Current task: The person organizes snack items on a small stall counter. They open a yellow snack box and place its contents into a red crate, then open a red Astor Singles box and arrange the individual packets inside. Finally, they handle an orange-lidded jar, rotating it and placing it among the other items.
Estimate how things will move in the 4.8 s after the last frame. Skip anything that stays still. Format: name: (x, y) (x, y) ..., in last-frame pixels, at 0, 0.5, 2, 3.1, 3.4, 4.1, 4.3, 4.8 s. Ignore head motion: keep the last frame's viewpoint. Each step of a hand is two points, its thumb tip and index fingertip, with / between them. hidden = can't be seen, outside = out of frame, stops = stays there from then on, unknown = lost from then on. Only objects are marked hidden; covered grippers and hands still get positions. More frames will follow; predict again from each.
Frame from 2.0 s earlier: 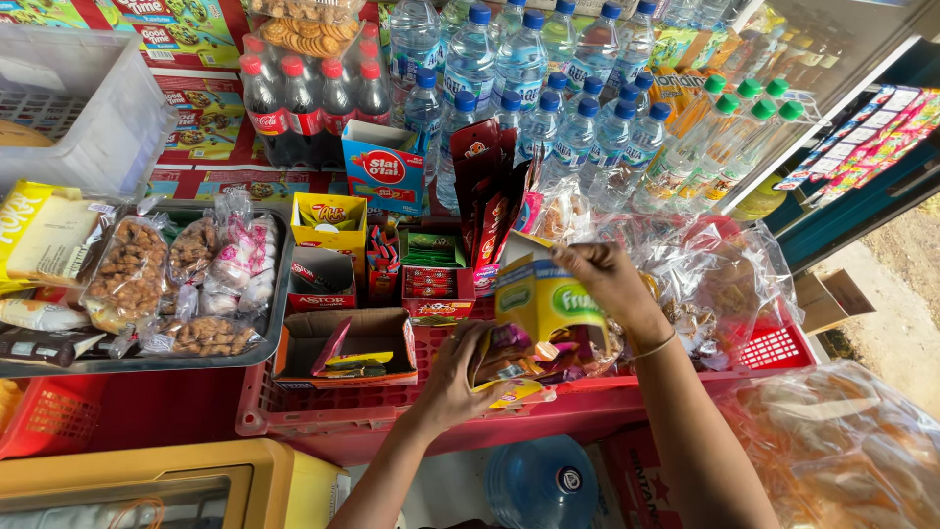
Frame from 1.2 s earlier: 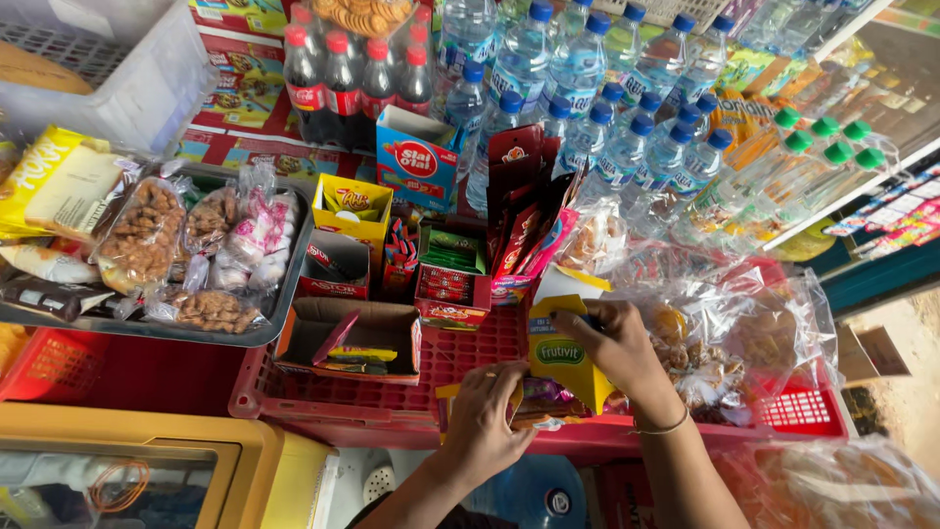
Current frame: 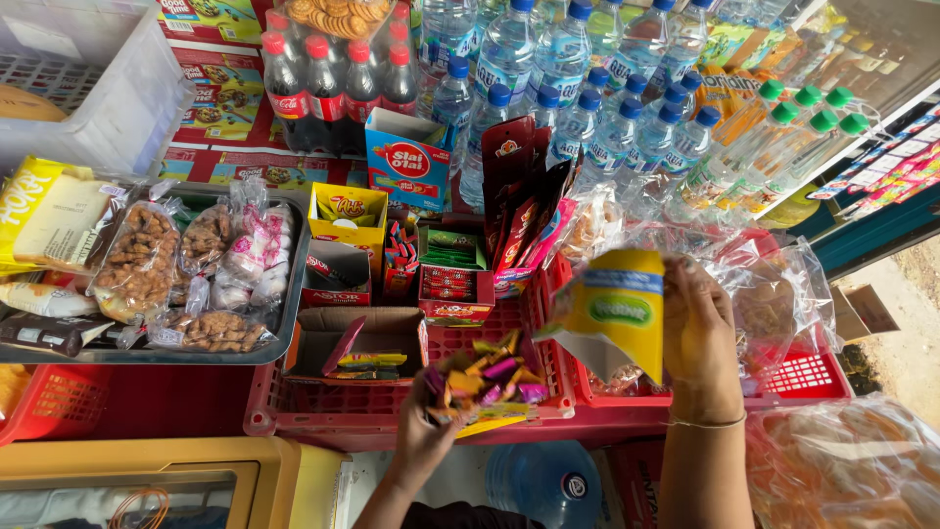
yellow Frutivit box lid: (617, 309) (550, 297) (257, 356) (56, 480) stops
yellow box of orange and purple snack packets: (482, 385) (464, 395) (376, 493) (479, 309) (499, 339) (487, 335) (484, 347) (595, 355)
left hand: (474, 409)/(458, 368) (434, 390)/(428, 368) outside/(324, 450) (463, 317)/(450, 267) (472, 360)/(472, 293) (449, 344)/(449, 298) (456, 293)/(458, 279) (455, 305)/(464, 294)
right hand: (691, 268)/(660, 260) (537, 355)/(516, 349) (346, 390)/(320, 389) (489, 332)/(491, 297) (510, 364)/(531, 307) (492, 362)/(507, 305) (495, 368)/(506, 326) (597, 390)/(615, 358)

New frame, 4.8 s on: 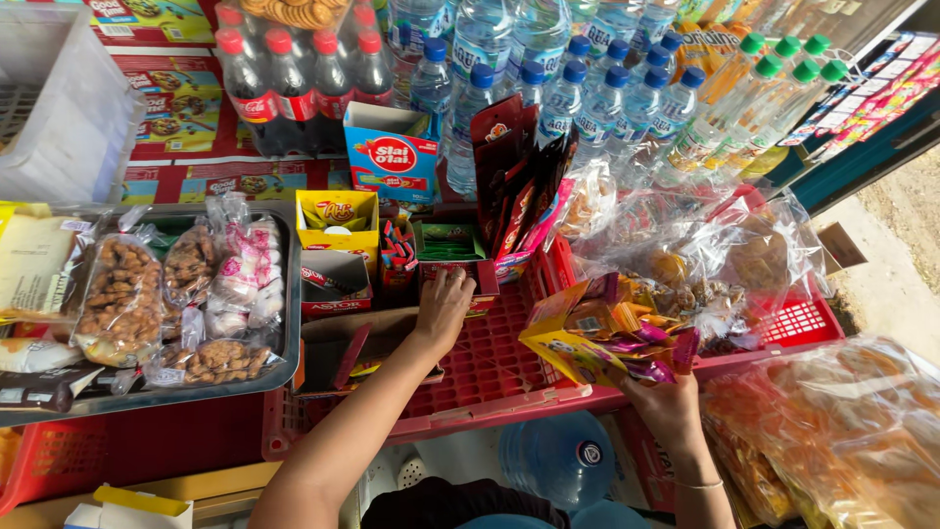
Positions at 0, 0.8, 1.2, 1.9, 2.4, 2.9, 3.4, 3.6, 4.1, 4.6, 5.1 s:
yellow box of orange and purple snack packets: (609, 336) (646, 337) (646, 341) (653, 346) (520, 249) (466, 224) (441, 227) (438, 233) stops
small open red box of sachets: (461, 284) (499, 355) (484, 359) stops
small open green box: (448, 241) (448, 241) (450, 247) (470, 298) (455, 294) stops
left hand: (456, 300)/(464, 287) (506, 353)/(493, 352) (446, 270)/(453, 255) (488, 312)/(485, 316) (422, 276)/(411, 269) (435, 297)/(401, 283) (437, 298)/(401, 281) (437, 297)/(404, 276) (432, 299)/(416, 265) (410, 304)/(389, 284) (422, 292)/(402, 268)
right hand: (616, 371)/(630, 337) (645, 373)/(661, 345) (646, 379)/(662, 352) (654, 379)/(671, 354) (532, 289)/(544, 265) (465, 251)/(474, 229) (448, 248)/(463, 210) (448, 250)/(469, 209) (476, 286)/(470, 257) (476, 307)/(486, 295) (473, 304)/(482, 300)

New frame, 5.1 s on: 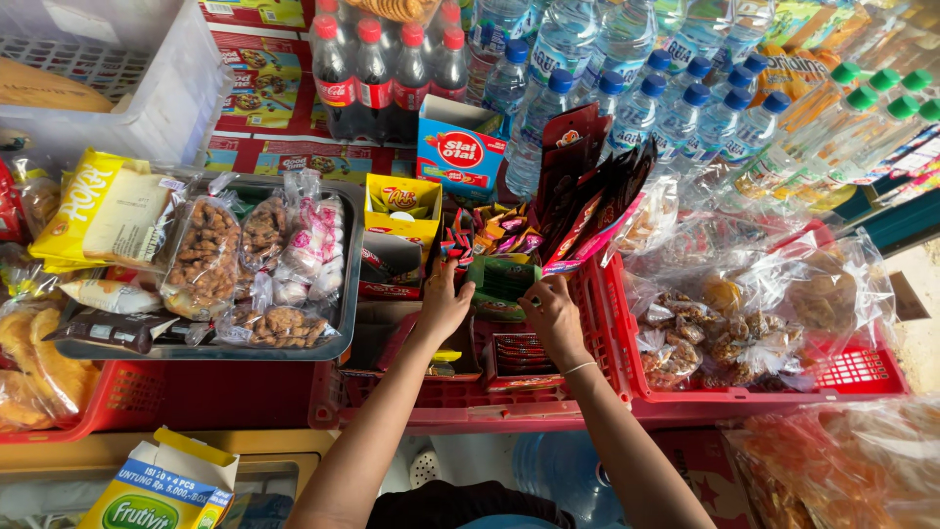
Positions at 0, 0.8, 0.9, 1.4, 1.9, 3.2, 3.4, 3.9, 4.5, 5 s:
small open red box of sachets: (521, 359) (518, 356) (516, 354) (503, 319) (557, 301) stops
left hand: (471, 283)/(455, 257) (494, 354)/(487, 327) (502, 369)/(495, 340) (494, 364)/(486, 330) (549, 345)/(539, 297) outside outside outside outside outside
right hand: (522, 301)/(532, 299) (540, 389)/(527, 327) (535, 381)/(523, 321) (518, 344)/(511, 295) (555, 339)/(579, 293) outside outside outside outside outside

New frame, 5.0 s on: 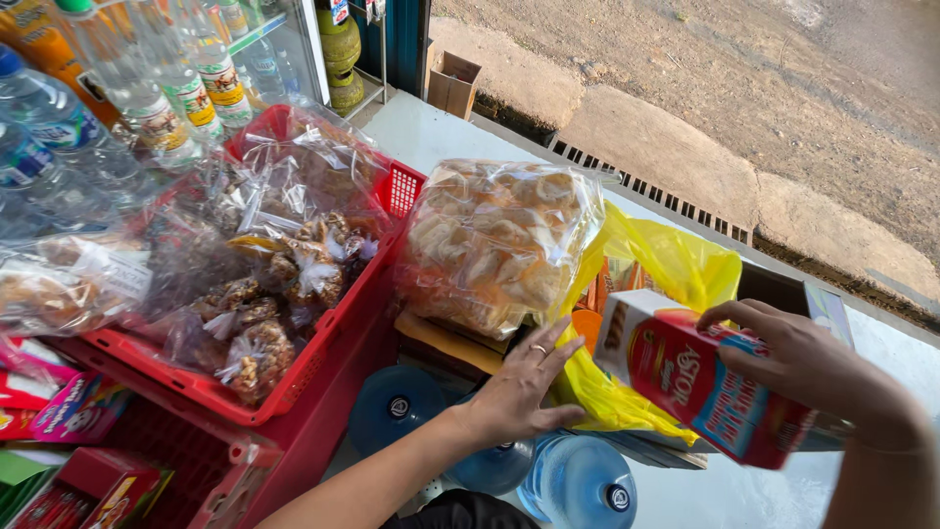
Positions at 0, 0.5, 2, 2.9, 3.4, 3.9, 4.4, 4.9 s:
yellow plastic bag: (646, 301) (560, 393) hidden hidden hidden hidden hidden hidden
red Astor Singles box with blue bonus band: (705, 379) (392, 439) outside outside outside outside outside outside
left hand: (583, 420)/(582, 339) (359, 480)/(321, 385) outside outside outside outside outside outside
right hand: (711, 352)/(707, 327) (313, 444)/(284, 423) outside outside outside outside/(97, 507) outside (122, 526)/(85, 528)

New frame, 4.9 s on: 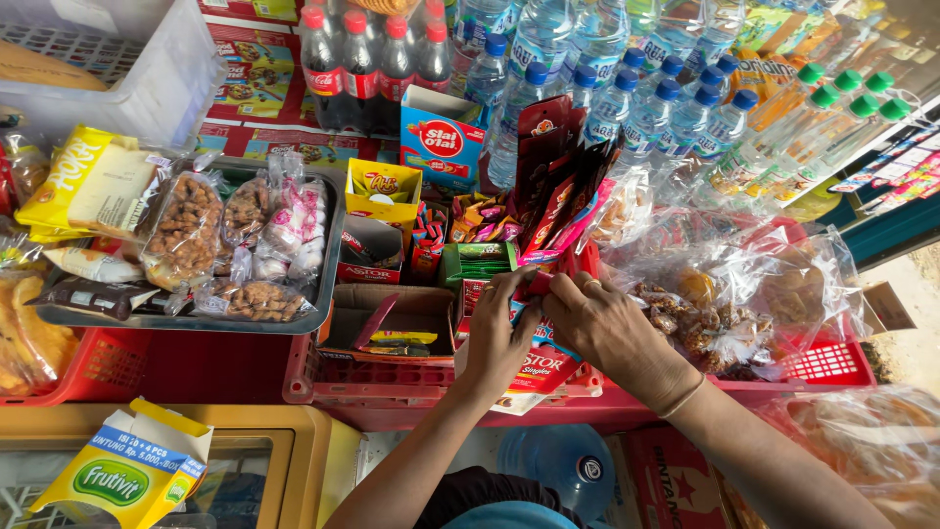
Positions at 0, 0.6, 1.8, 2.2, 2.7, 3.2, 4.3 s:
red Astor Singles box with blue bonus band: (535, 350) (540, 340) (558, 349) (554, 352) stops
left hand: (535, 299)/(532, 267) (543, 301)/(524, 255) (555, 366)/(536, 285) (556, 357)/(551, 299) (552, 346)/(551, 307) (548, 343)/(555, 303) (545, 335)/(555, 324)
right hand: (558, 324)/(552, 305) (571, 304)/(573, 291) (608, 326)/(585, 268) (561, 349)/(547, 331) (559, 339)/(551, 325) (573, 332)/(563, 315) (565, 339)/(551, 330)

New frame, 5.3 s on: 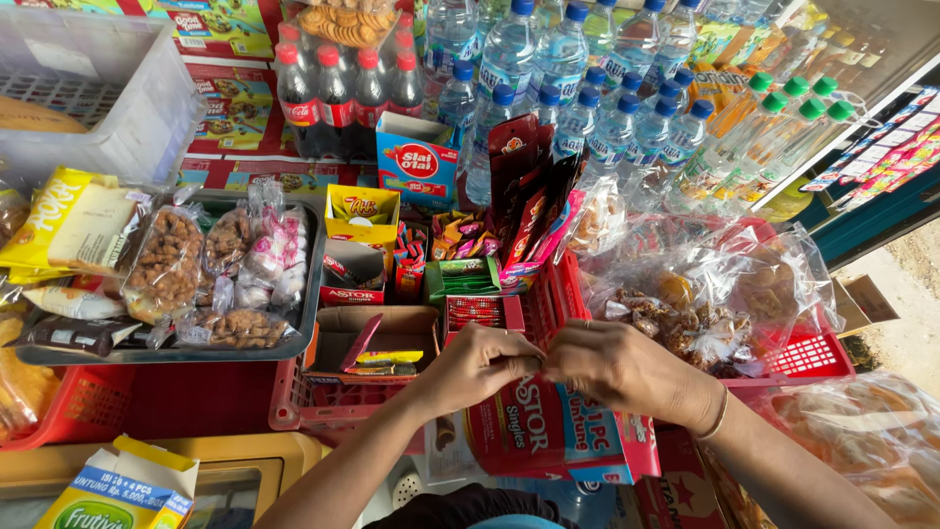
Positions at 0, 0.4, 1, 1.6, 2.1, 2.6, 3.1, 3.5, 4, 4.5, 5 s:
red Astor Singles box with blue bonus band: (540, 420) (535, 391) (533, 396) (533, 376) (525, 361) (512, 332) (506, 323) (507, 323) (501, 326) (494, 346) (490, 352)
left hand: (536, 367)/(546, 360) (524, 339)/(525, 331) (522, 343)/(528, 336) (548, 376)/(530, 292) (541, 380)/(528, 301) (524, 356)/(507, 289) (514, 351)/(501, 286) (515, 347)/(507, 290) (518, 348)/(495, 301) (501, 337)/(499, 320) (505, 348)/(500, 342)
right hand: (560, 381)/(547, 368) (558, 349)/(551, 324) (562, 366)/(543, 349) (549, 353)/(539, 301) (573, 362)/(548, 344) (565, 336)/(600, 281) (569, 337)/(581, 309) (563, 339)/(578, 303) (531, 338)/(538, 306) (520, 347)/(514, 327) (520, 358)/(516, 345)

